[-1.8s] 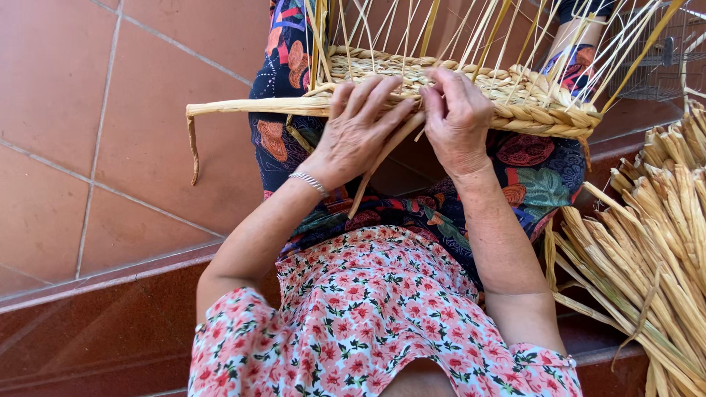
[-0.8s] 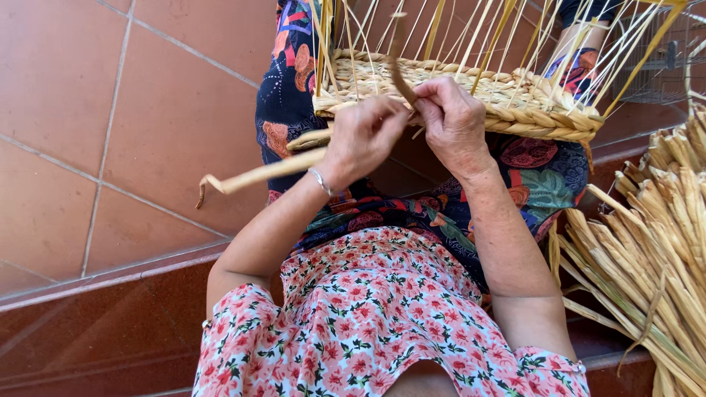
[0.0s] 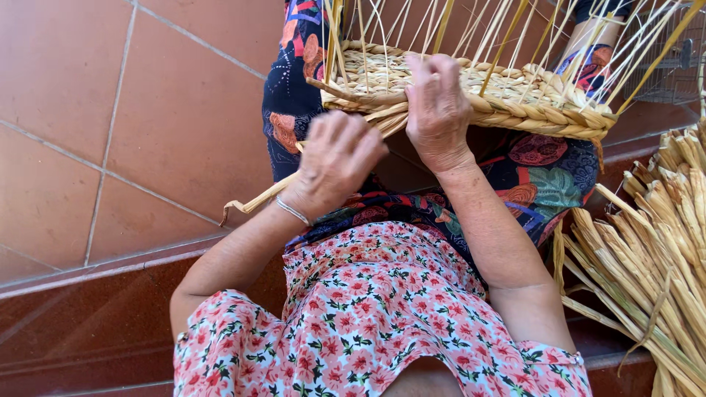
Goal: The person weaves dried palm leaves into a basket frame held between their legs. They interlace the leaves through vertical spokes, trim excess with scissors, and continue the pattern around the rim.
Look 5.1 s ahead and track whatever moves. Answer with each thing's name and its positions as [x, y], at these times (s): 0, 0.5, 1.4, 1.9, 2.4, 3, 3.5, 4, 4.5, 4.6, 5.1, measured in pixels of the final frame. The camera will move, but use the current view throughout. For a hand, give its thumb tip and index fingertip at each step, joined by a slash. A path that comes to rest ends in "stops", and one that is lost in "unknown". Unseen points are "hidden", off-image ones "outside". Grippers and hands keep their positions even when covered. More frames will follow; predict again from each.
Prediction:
dried leaf strand with bent tip: [270, 193] [240, 164] [237, 100] [246, 91] [242, 152] [259, 134] [247, 156] [354, 150] [333, 184] [332, 186] [331, 189]
short dried leaf strand: [347, 96] [349, 91] [378, 153] [385, 153] [386, 146] [375, 104] [366, 66] [371, 78] hidden hidden hidden
left hand: [383, 152]/[377, 135] [365, 138]/[378, 113] [369, 103]/[370, 105] [343, 95]/[341, 82] [355, 113]/[333, 106] [378, 129]/[372, 117] [376, 115]/[371, 111] [344, 97]/[367, 101] [363, 109]/[352, 70] [362, 105]/[355, 79] [351, 112]/[332, 118]
right hand: [413, 80]/[415, 56] [397, 93]/[396, 85] [406, 92]/[406, 84] [391, 97]/[395, 94] [397, 78]/[409, 57] [396, 88]/[383, 77] [396, 90]/[393, 81] [386, 93]/[382, 80] [383, 107]/[375, 99] [374, 116]/[375, 104] [374, 89]/[384, 104]

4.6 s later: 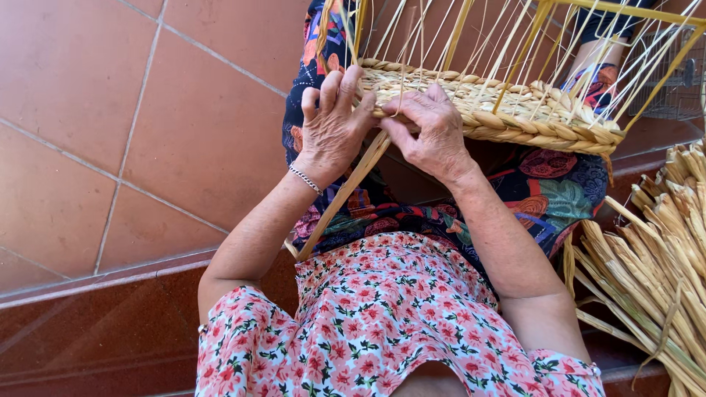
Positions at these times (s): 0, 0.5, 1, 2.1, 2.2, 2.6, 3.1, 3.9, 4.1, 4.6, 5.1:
woven basket with spoked frame: [485, 99] [484, 106] [452, 127] [466, 103] [466, 103] [466, 103] [463, 81] [463, 81] [463, 79] [465, 79] [476, 78]
dried leaf strand with bent tip: [344, 193] [342, 197] [325, 180] [325, 180] [325, 180] [325, 180] [325, 180] [375, 126] [376, 126] [208, 44] [248, 123]
long dried leaf strand: hidden hidden hidden [432, 223] [400, 236] [337, 193] outside [256, 83] [250, 83] [235, 88] [253, 101]
left hand: [375, 116]/[370, 91] [365, 122]/[346, 127] [321, 129]/[309, 125] [432, 183]/[459, 184] [413, 152]/[437, 140] [196, 62]/[235, 50] [133, 32]/[114, 6] [382, 99]/[374, 92] [362, 126]/[354, 99] [313, 83]/[314, 59] [374, 75]/[361, 64]
right hand: [388, 126]/[389, 115] [388, 101]/[397, 114] [475, 177]/[482, 176] [433, 285]/[439, 277] [412, 276]/[413, 269] [385, 234]/[382, 221] [392, 98]/[392, 78] [390, 87]/[396, 86] [394, 79]/[402, 67] [386, 96]/[378, 78] [387, 83]/[382, 76]

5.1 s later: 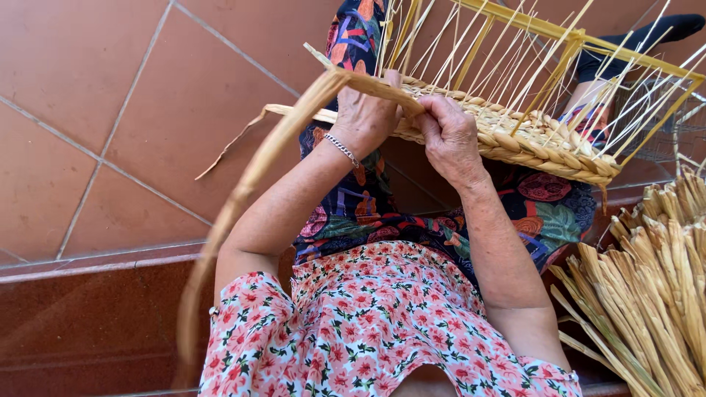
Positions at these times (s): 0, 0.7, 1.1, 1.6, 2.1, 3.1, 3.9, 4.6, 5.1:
dried leaf strand with bent tip: [281, 132] [206, 83] [225, 122] [276, 92] [273, 78] [274, 178] [336, 159] [334, 163] [326, 165]
long dried leaf strand: [281, 109] [334, 174] [327, 174] [304, 137] [369, 9] [398, 54] [408, 24] [292, 91] [273, 90]
left hand: [401, 101]/[391, 89] [383, 124]/[383, 100] [364, 120]/[347, 114] [359, 137]/[349, 128] [383, 99]/[385, 81] [368, 100]/[369, 76] [355, 69]/[360, 68] [267, 58]/[288, 69] [212, 75]/[244, 80]
right hand: [418, 112]/[416, 106] [402, 124]/[402, 116] [403, 101]/[412, 109] [396, 110]/[394, 94] [400, 99]/[407, 95] [393, 100]/[400, 87] [396, 91]/[402, 82] [429, 76]/[461, 38] [395, 101]/[399, 81]

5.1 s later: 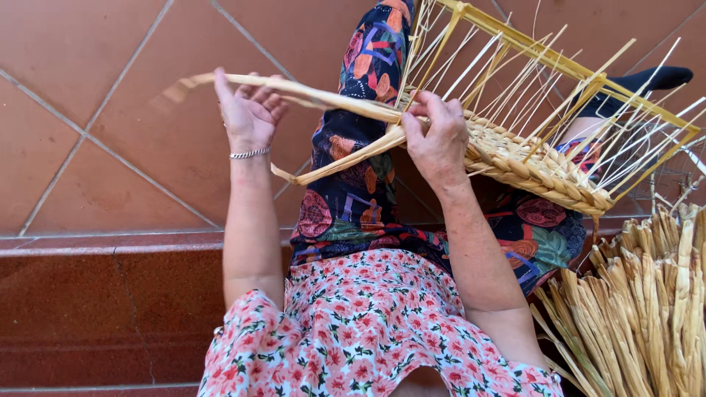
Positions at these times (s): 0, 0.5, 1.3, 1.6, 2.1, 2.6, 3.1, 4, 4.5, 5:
woven basket with spoked frame: [510, 146] [511, 147] [510, 138] [509, 77] [500, 141] [489, 159] [491, 157] [484, 156] [497, 167] [480, 153]
dried leaf strand with bent tip: [331, 169] [292, 170] [268, 63] [411, 24] [414, 141] [465, 212] [395, 217] [373, 206] [389, 189] [419, 169]
long dried leaf strand: [287, 86] [286, 77] [342, 23] outside [526, 58] [504, 114] [503, 145] [433, 170] [415, 161] [447, 170]
left hand: [227, 62]/[259, 72] [386, 147]/[372, 135] [347, 89]/[344, 81] [374, 95]/[360, 63] [419, 143]/[407, 89] [470, 254]/[469, 243] [532, 181]/[534, 178] [469, 235]/[478, 213] [509, 187]/[531, 191] [524, 166]/[509, 156]
right hand: [408, 115]/[415, 96] [413, 111]/[409, 95] [406, 91]/[411, 86] [557, 64]/[560, 41] [595, 189]/[622, 165] [553, 210]/[564, 197] [554, 212]/[563, 204] [542, 197]/[561, 190] [521, 222]/[534, 208] [534, 212]/[530, 203]

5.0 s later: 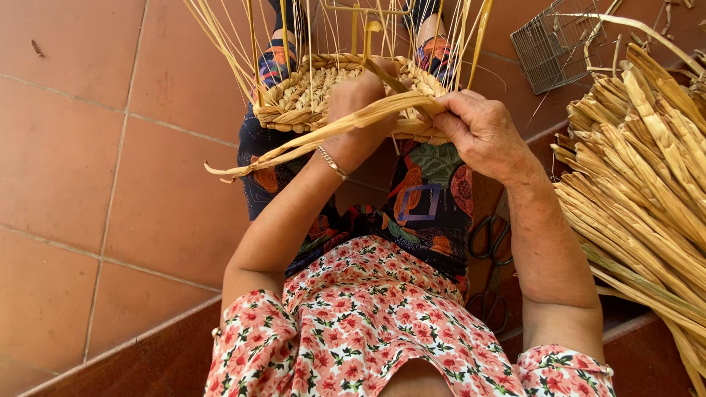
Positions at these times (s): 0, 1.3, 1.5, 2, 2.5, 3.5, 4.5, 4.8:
dried leaf strand with bent tip: [320, 138] [376, 164] [338, 186] [346, 168] [269, 131] [286, 169] [261, 169] [258, 159]
long dried leaf strand: [336, 124] [283, 140] [245, 167] [263, 158] [275, 141] [278, 70] [271, 156] [284, 155]
left hand: [406, 85]/[393, 87] [351, 155]/[353, 148] [328, 149]/[321, 143] [331, 163]/[337, 156] [222, 120]/[176, 94] [388, 111]/[387, 110] [367, 147]/[344, 129] [346, 141]/[347, 118]
right hand: [434, 117]/[428, 112] [422, 102]/[428, 108] [419, 98]/[422, 102] [405, 105]/[398, 97] [412, 111]/[410, 104] [390, 111]/[392, 105] [419, 78]/[421, 90] [415, 75]/[419, 81]

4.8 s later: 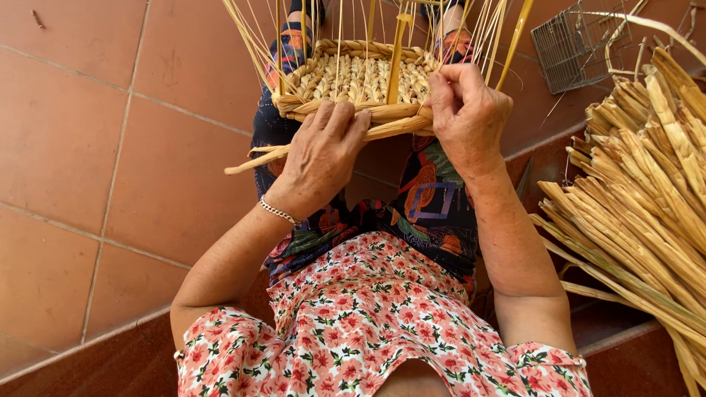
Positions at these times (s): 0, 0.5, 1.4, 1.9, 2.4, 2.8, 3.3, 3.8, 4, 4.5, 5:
woven basket with spoked frame: [370, 79] [379, 81] [383, 78] [382, 77] [382, 80] [381, 80] [374, 83] [380, 92] [375, 91] [370, 95] [368, 91]
dried leaf strand with bent tip: [270, 149] [256, 150] [261, 157] [317, 169] [318, 159] stops
long dried leaf strand: [298, 147] [283, 148] [319, 25] [425, 29] [476, 72] [476, 121] [406, 70] [262, 79] [260, 91] [222, 88] [162, 127]
left hand: [362, 136]/[365, 111] [355, 112]/[351, 106] [385, 84]/[384, 77] [387, 85]/[395, 86] [366, 93]/[371, 80] [365, 75]/[364, 65] [326, 137]/[331, 105] [250, 109]/[255, 111] [229, 109]/[255, 117] [209, 104]/[238, 106] [122, 127]/[136, 130]
right hand: [436, 70]/[440, 77] [398, 120]/[399, 98] [417, 77]/[430, 61] [387, 96]/[400, 101] [408, 80]/[411, 53] [410, 96]/[413, 67] [409, 95]/[408, 88] [491, 123]/[511, 106] [469, 129]/[488, 106] [460, 109]/[483, 85] [515, 194]/[530, 187]

